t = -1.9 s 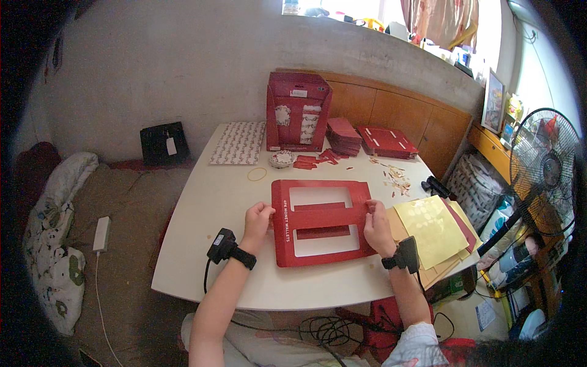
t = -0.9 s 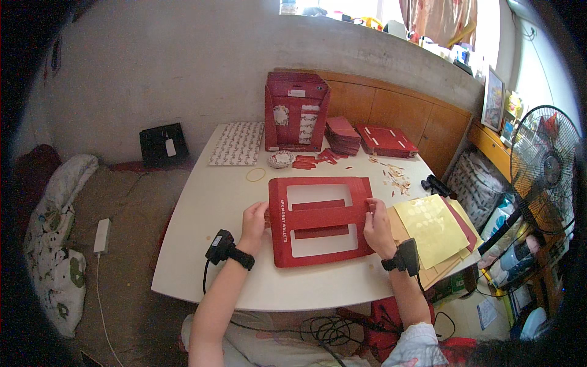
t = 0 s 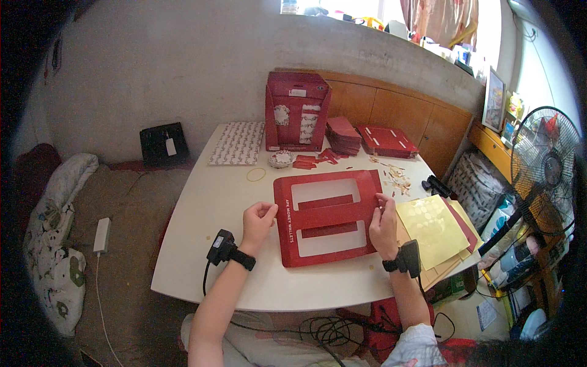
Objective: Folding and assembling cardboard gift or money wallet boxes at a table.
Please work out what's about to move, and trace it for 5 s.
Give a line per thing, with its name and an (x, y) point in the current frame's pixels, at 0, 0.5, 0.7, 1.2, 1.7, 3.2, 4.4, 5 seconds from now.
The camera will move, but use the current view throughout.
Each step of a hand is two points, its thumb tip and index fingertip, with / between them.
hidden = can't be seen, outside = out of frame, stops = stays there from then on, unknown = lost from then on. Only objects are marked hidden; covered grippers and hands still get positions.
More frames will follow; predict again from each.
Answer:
red cardboard money wallet box with two windows: (328, 217) (329, 216) (329, 216) (328, 217) (329, 217) (333, 208) (327, 215) (314, 226)
left hand: (276, 205)/(276, 209) (275, 206)/(276, 208) (275, 205)/(276, 208) (275, 207)/(275, 209) (273, 206)/(275, 209) (280, 210)/(283, 213) (268, 204)/(273, 204) (282, 219)/(266, 199)

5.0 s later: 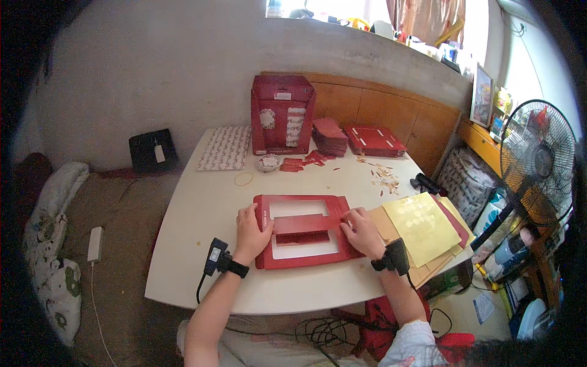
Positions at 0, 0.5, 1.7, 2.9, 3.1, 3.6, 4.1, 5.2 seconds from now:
red cardboard money wallet box with two windows: (304, 228) (303, 229) (307, 235) stops
left hand: (271, 223)/(255, 203) (288, 233)/(290, 227) (284, 243)/(294, 222) (298, 243)/(297, 237) stops
right hand: (343, 225)/(346, 217) (345, 230)/(330, 224) (325, 243)/(308, 214) (322, 241)/(316, 229) (323, 238)/(323, 231) stops

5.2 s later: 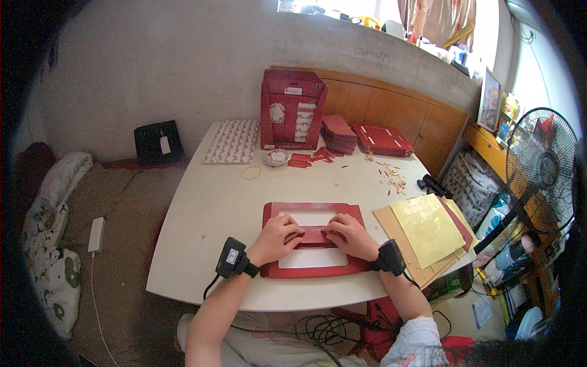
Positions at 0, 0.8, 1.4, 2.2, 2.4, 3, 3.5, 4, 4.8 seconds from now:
red cardboard money wallet box with two windows: (315, 237) (313, 236) (314, 236) (313, 235) (313, 235) (313, 235) (313, 234) (315, 233) (309, 204)
left hand: (300, 241)/(301, 234) (300, 239)/(300, 230) (297, 235)/(293, 214) unknown
right hand: (330, 236)/(326, 230) (314, 232)/(312, 211) (310, 248)/(312, 210) unknown

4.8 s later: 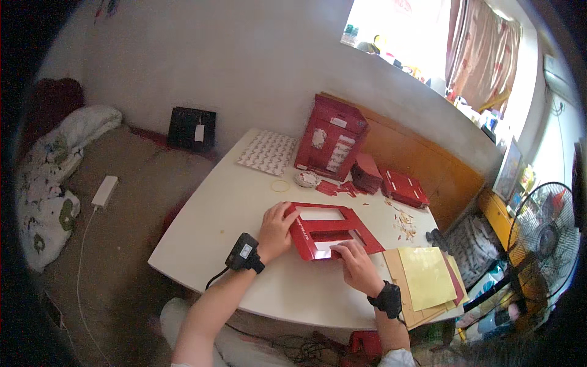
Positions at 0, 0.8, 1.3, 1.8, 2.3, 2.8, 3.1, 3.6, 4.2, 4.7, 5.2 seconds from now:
red cardboard money wallet box with two windows: (330, 228) (330, 234) (330, 243) (330, 238) (326, 229) (323, 222) (321, 221) (324, 219) (336, 200) (321, 204) (330, 215)
left hand: (287, 227)/(296, 208) (305, 240)/(306, 216) (310, 264)/(313, 240) (312, 274)/(317, 250) (313, 266)/(319, 252) (315, 255)/(314, 245) (313, 255)/(312, 244) (312, 253)/(316, 237) (319, 238)/(315, 215) (321, 251)/(324, 229) (317, 256)/(313, 256)
right hand: (343, 262)/(334, 247) (321, 274)/(329, 260) (313, 283)/(324, 265) (335, 285)/(339, 268) (337, 272)/(340, 258) (342, 257)/(340, 246) (340, 256)/(340, 245) (340, 255)/(348, 234) (327, 262)/(345, 227) (323, 264)/(334, 231) (341, 255)/(342, 250)

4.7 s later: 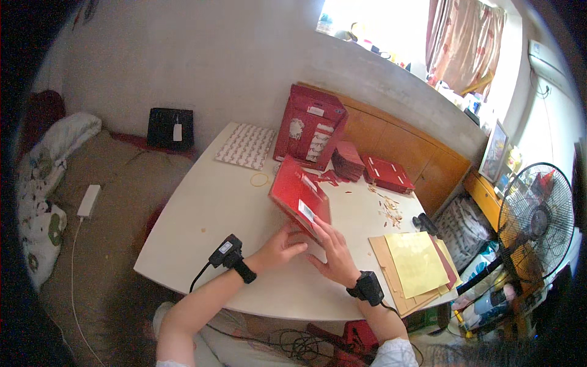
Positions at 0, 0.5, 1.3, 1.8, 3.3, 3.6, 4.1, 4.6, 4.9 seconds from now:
red cardboard money wallet box with two windows: (301, 195) (311, 207) (311, 208) (310, 211) (311, 209) (314, 210) (314, 213) stops
left hand: (304, 244)/(305, 221) (301, 250)/(296, 249) (289, 246)/(287, 243) (293, 247)/(287, 246) (296, 248)/(298, 243) (298, 242)/(295, 237) (302, 247)/(303, 237) (303, 254)/(311, 249) (302, 255)/(308, 251)
right hand: (307, 257)/(315, 223) (325, 246)/(326, 242) (319, 248)/(321, 246) (321, 250)/(321, 249) (320, 245)/(322, 242) (325, 242)/(326, 241) (318, 246)/(322, 245) (316, 251)/(323, 250) (316, 254)/(323, 253)

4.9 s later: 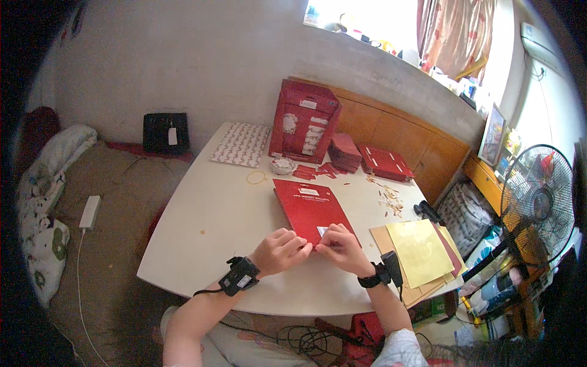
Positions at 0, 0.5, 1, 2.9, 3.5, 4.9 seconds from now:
red cardboard money wallet box with two windows: (311, 210) (311, 207) (312, 209) (309, 209) (302, 211) (289, 212)
left hand: (302, 251)/(309, 247) (288, 232)/(293, 226) (293, 235)/(295, 229) (289, 236)/(293, 232) (300, 242)/(308, 237) (298, 245)/(305, 241)
right hand: (317, 249)/(324, 248) (327, 234)/(330, 222) (331, 231)/(330, 226) (331, 234)/(330, 225) (323, 242)/(320, 236) (323, 246)/(320, 239)

